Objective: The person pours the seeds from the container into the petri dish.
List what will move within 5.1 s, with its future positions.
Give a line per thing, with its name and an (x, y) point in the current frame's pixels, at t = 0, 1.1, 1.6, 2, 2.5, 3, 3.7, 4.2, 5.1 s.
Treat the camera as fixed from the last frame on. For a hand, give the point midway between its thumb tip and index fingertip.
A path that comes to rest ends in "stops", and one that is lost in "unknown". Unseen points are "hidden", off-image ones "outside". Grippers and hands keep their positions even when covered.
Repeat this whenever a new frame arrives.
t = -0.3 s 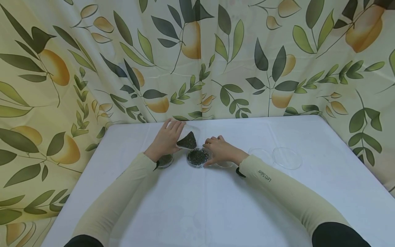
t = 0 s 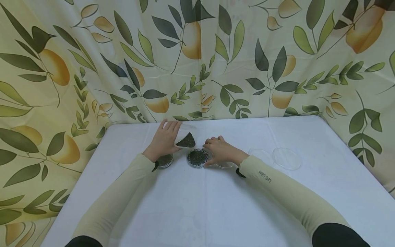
clear plastic seed container: (185, 137) (181, 132) (179, 132) stops
left hand: (189, 135) (185, 131) (184, 129) (184, 129) (183, 129) (182, 130) (181, 130) (181, 130) (188, 131)

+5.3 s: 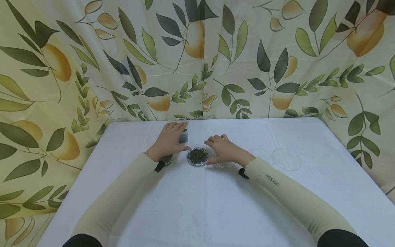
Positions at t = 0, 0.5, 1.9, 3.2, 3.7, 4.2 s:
left hand: (196, 135) (202, 149) (201, 154) stops
right hand: (212, 153) (217, 154) (231, 157) (232, 156) (230, 152) (225, 148)

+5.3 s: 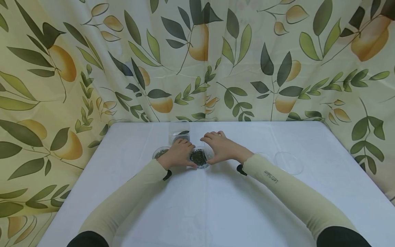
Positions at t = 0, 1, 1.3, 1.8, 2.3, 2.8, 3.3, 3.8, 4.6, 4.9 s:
left hand: (203, 157) (199, 157) (198, 156) (196, 155) (194, 154) (194, 144) (188, 137) (183, 133) (181, 128) (180, 129)
right hand: (210, 151) (205, 153) (202, 154) (200, 154) (201, 157) (202, 154) (202, 152) (209, 151) (225, 149) (231, 150)

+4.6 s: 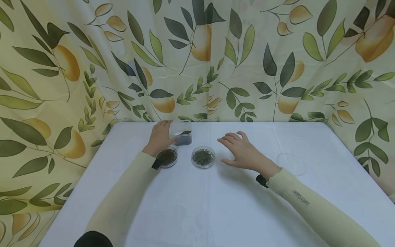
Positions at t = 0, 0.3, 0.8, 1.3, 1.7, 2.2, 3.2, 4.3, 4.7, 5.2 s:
right hand: (227, 150) (233, 150) (247, 155) (257, 159) (265, 158) (273, 159) (278, 163) (275, 163) (275, 163) (279, 163)

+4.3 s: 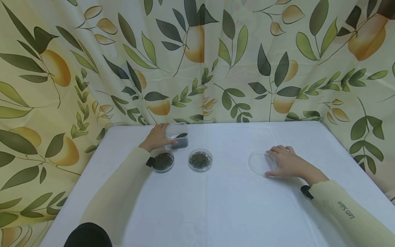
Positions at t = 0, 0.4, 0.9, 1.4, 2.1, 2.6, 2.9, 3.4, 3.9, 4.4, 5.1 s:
clear plastic seed container: (178, 136) (177, 136) (178, 136) (178, 136) (180, 135) (182, 134) (183, 133) (185, 134) (189, 133) (197, 133) (210, 136)
left hand: (180, 133) (180, 133) (181, 133) (181, 133) (184, 132) (187, 132) (188, 131) (190, 132) (194, 131) (201, 132) (214, 136)

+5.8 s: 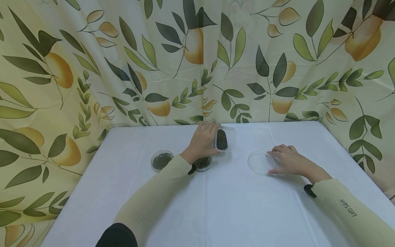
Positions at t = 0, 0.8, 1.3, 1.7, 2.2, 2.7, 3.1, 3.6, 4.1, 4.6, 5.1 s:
clear plastic seed container: (224, 139) (236, 142) (242, 143) (244, 143) (250, 144) (253, 144) (254, 145) (255, 145) stops
left hand: (227, 138) (239, 141) (244, 142) (246, 142) (253, 143) (256, 143) (258, 143) (258, 141) (259, 143) (260, 141) (262, 141)

